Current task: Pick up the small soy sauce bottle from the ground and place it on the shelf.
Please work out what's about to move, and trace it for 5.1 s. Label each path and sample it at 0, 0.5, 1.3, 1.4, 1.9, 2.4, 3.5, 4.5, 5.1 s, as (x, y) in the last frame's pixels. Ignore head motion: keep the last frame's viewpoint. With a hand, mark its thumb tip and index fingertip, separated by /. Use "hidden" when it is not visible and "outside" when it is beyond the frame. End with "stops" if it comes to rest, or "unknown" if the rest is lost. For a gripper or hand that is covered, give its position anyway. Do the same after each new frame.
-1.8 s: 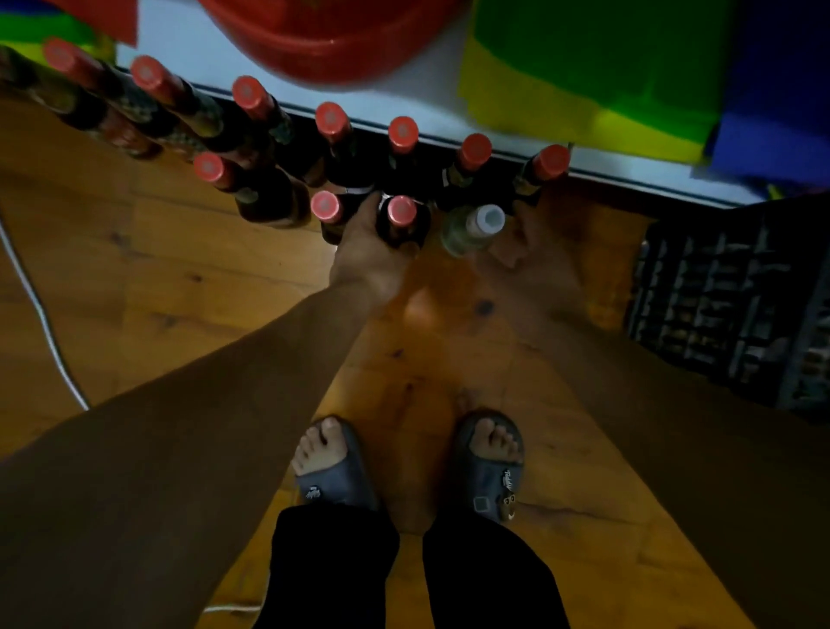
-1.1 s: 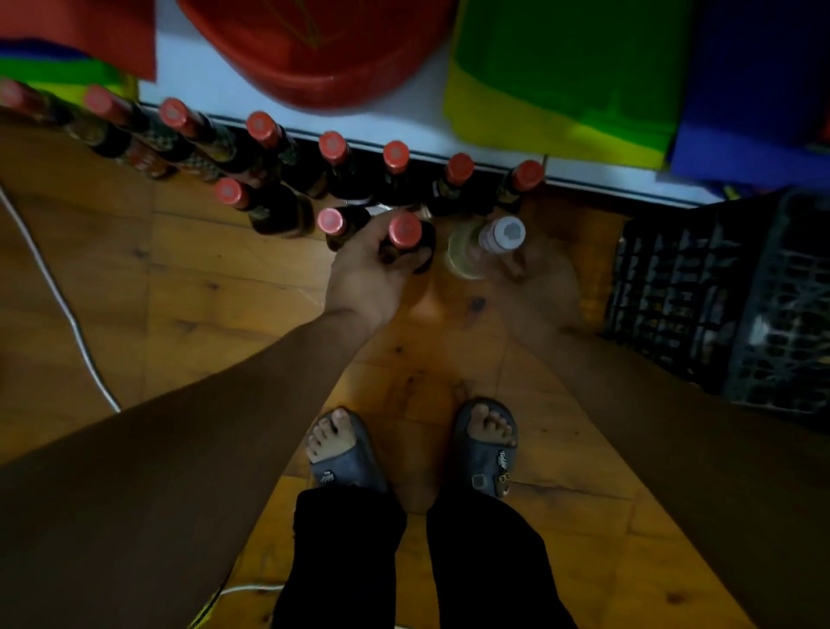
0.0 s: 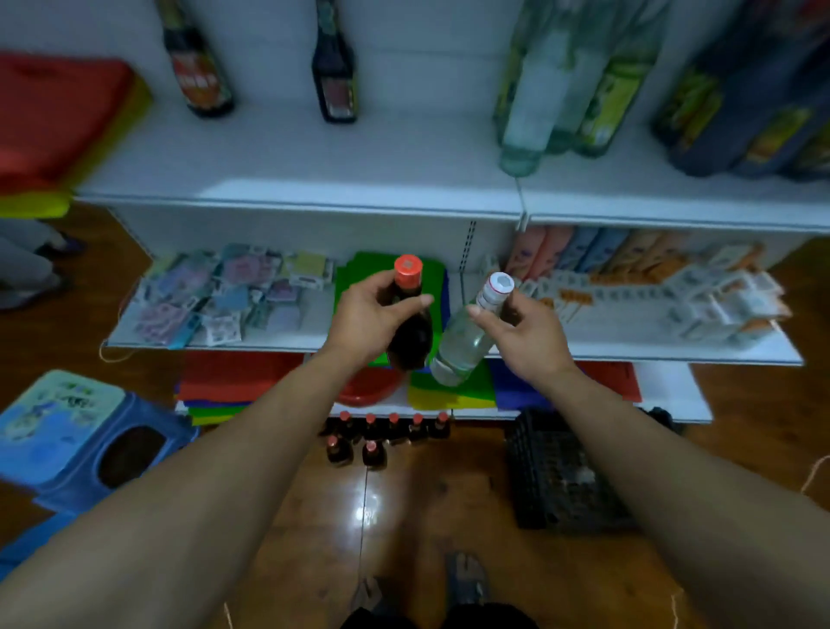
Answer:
clear glass bottle with white cap: (468, 336) (546, 206) (607, 90) (605, 90) (596, 91) (595, 82) (589, 95) stops
small dark soy sauce bottle with red cap: (409, 318) (456, 173) (522, 75) (519, 75) (503, 79) (501, 76) (404, 87) (381, 39) (375, 38)
left hand: (429, 301)/(420, 286) (492, 129)/(486, 113) (527, 45)/(514, 43) (522, 47)/(511, 47) (506, 53)/(497, 61) (503, 59)/(495, 55) (421, 53)/(417, 44) (334, 68)/(295, 46) (344, 83)/(329, 53)
right hand: (470, 307)/(474, 303) (567, 120)/(570, 128) (628, 9)/(620, 27) (622, 11)/(616, 28) (588, 97)/(612, 53) (583, 87)/(611, 45) (394, 142)/(429, 100) (372, 92)/(387, 58) (364, 82)/(394, 54)

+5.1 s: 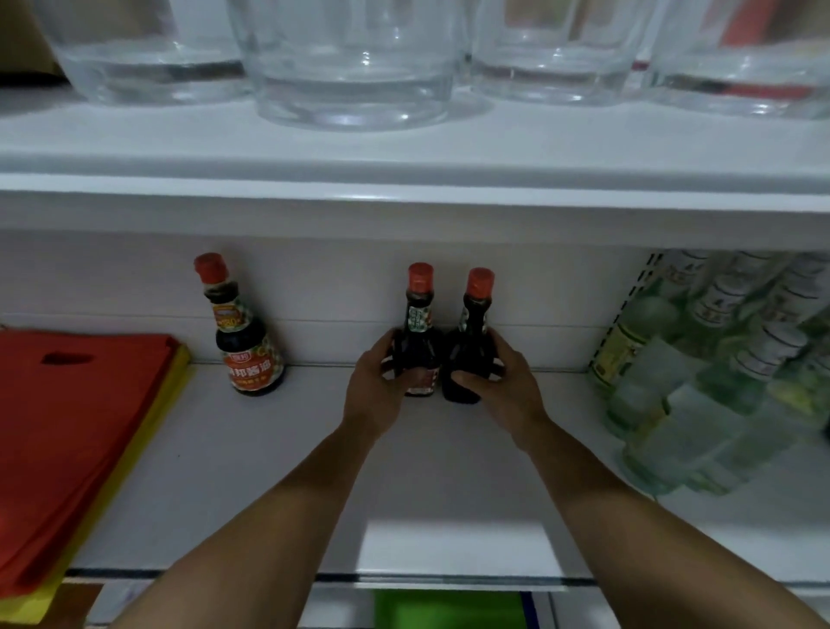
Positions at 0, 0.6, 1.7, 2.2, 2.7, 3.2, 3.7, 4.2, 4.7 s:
left hand: (422, 369)/(402, 330) (420, 374)/(393, 332) outside outside outside outside outside outside outside
right hand: (449, 374)/(479, 329) (453, 370)/(482, 327) (386, 615)/(399, 584) outside outside outside outside outside outside

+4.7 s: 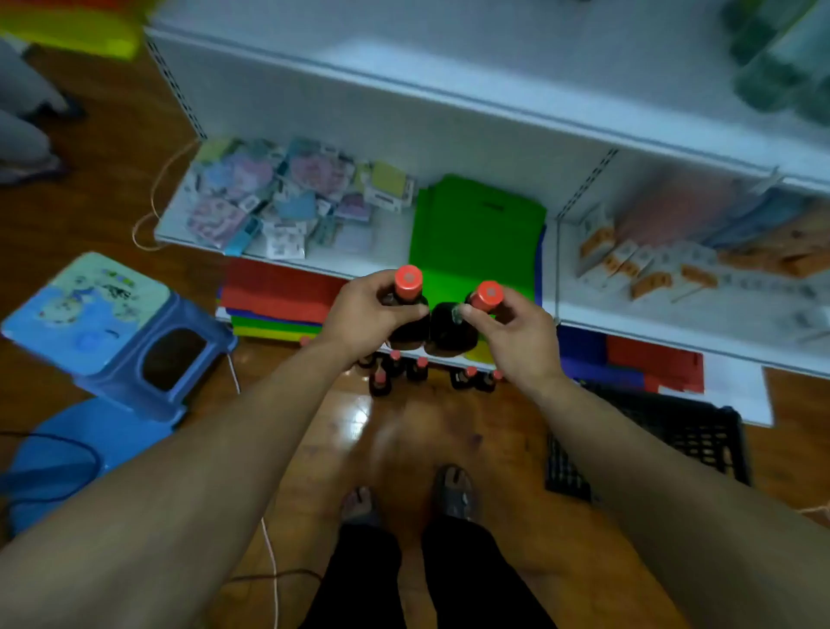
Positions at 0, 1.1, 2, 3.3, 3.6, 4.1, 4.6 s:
small dark soy sauce bottle with red cap: (409, 311) outside outside outside outside stops
small dark soy sauce bottle with red cap: (463, 322) outside outside outside outside stops
left hand: (423, 309)/(417, 283) outside outside outside outside (459, 142)/(439, 146) (447, 318)/(430, 312)
right hand: (461, 305)/(468, 301) outside outside outside outside outside (535, 226)/(541, 222)

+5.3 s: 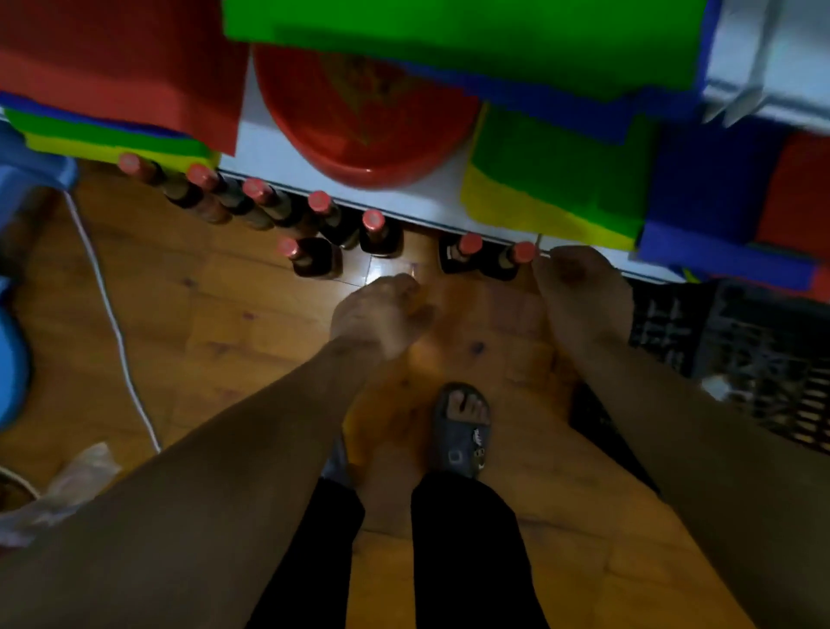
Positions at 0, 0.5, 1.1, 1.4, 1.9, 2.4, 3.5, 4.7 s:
small soy sauce bottle with red cap and brown label: (459, 252) (466, 251) (458, 270) (446, 270) hidden hidden hidden hidden
small soy sauce bottle with red cap and yellow label: (507, 261) (509, 260) (517, 281) (536, 283) hidden hidden hidden hidden
left hand: (436, 303)/(422, 285) (476, 260)/(467, 230) (471, 278)/(467, 251) (468, 285)/(461, 246) unknown
right hand: (544, 251)/(545, 253) (507, 261)/(515, 254) (508, 274)/(521, 266) (529, 275)/(547, 260) unknown

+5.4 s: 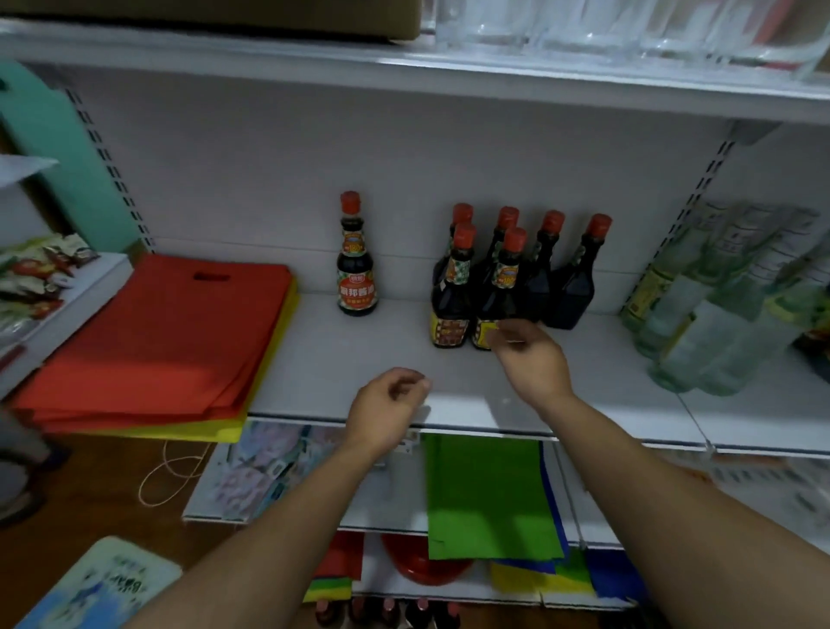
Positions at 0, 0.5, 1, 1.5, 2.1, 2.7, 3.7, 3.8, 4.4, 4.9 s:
small soy sauce bottle with red cap and brown label: outside outside outside outside outside outside (429, 523) (437, 495) (534, 360) (573, 324)
small dark soy sauce bottle with red cap: (449, 616) (449, 616) (449, 616) (449, 616) (447, 613) outside (498, 522) (510, 498) (594, 359) (609, 324)
left hand: (426, 383)/(426, 382) (432, 562)/(426, 567) outside outside outside/(406, 627) outside (442, 503)/(449, 480) (453, 469)/(459, 446) (553, 325)/(549, 309) (583, 297)/(588, 289)
right hand: (490, 331)/(496, 324) (477, 455)/(476, 445) (450, 564)/(451, 555) (450, 627)/(452, 618) (442, 617)/(452, 598) outside/(454, 624) (500, 487)/(509, 476) (516, 458)/(524, 448) (600, 316)/(602, 310) (613, 283)/(611, 281)

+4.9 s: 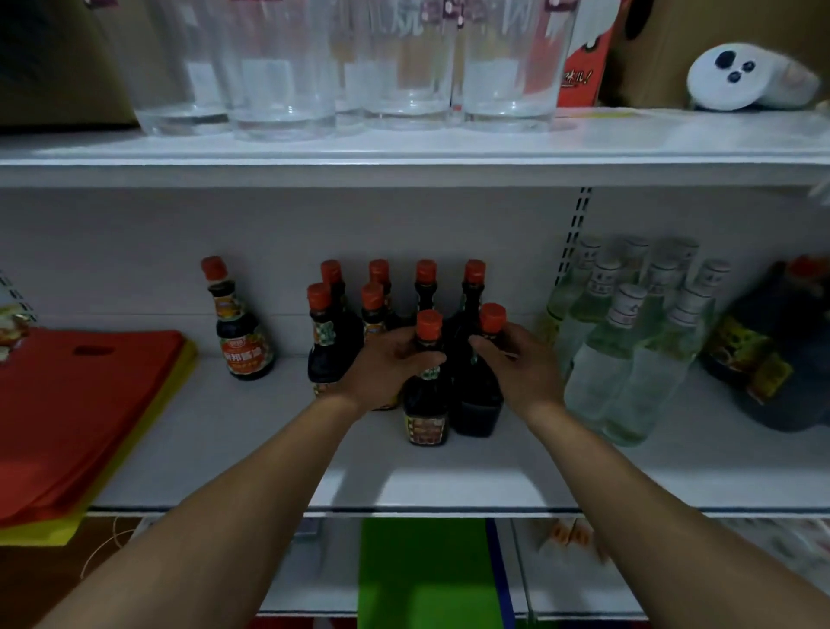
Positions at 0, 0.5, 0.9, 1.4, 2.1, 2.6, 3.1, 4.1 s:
small soy sauce bottle with red cap and brown label: (427, 385) (426, 383) (426, 376) (423, 354) (422, 351) (417, 356) (417, 356) hidden
small dark soy sauce bottle with red cap: (481, 379) (478, 379) (476, 373) (471, 357) (471, 353) (475, 347) (475, 347) hidden
left hand: (437, 354)/(443, 345) (435, 388)/(418, 355) (430, 383)/(413, 392) (428, 362)/(357, 387) (424, 368)/(358, 386) (331, 445)/(330, 448) outside outside
right hand: (473, 336)/(476, 333) (472, 370)/(480, 339) (470, 370)/(480, 350) (463, 356)/(472, 338) (465, 355)/(476, 339) (428, 407)/(443, 400) (287, 535)/(298, 526) outside

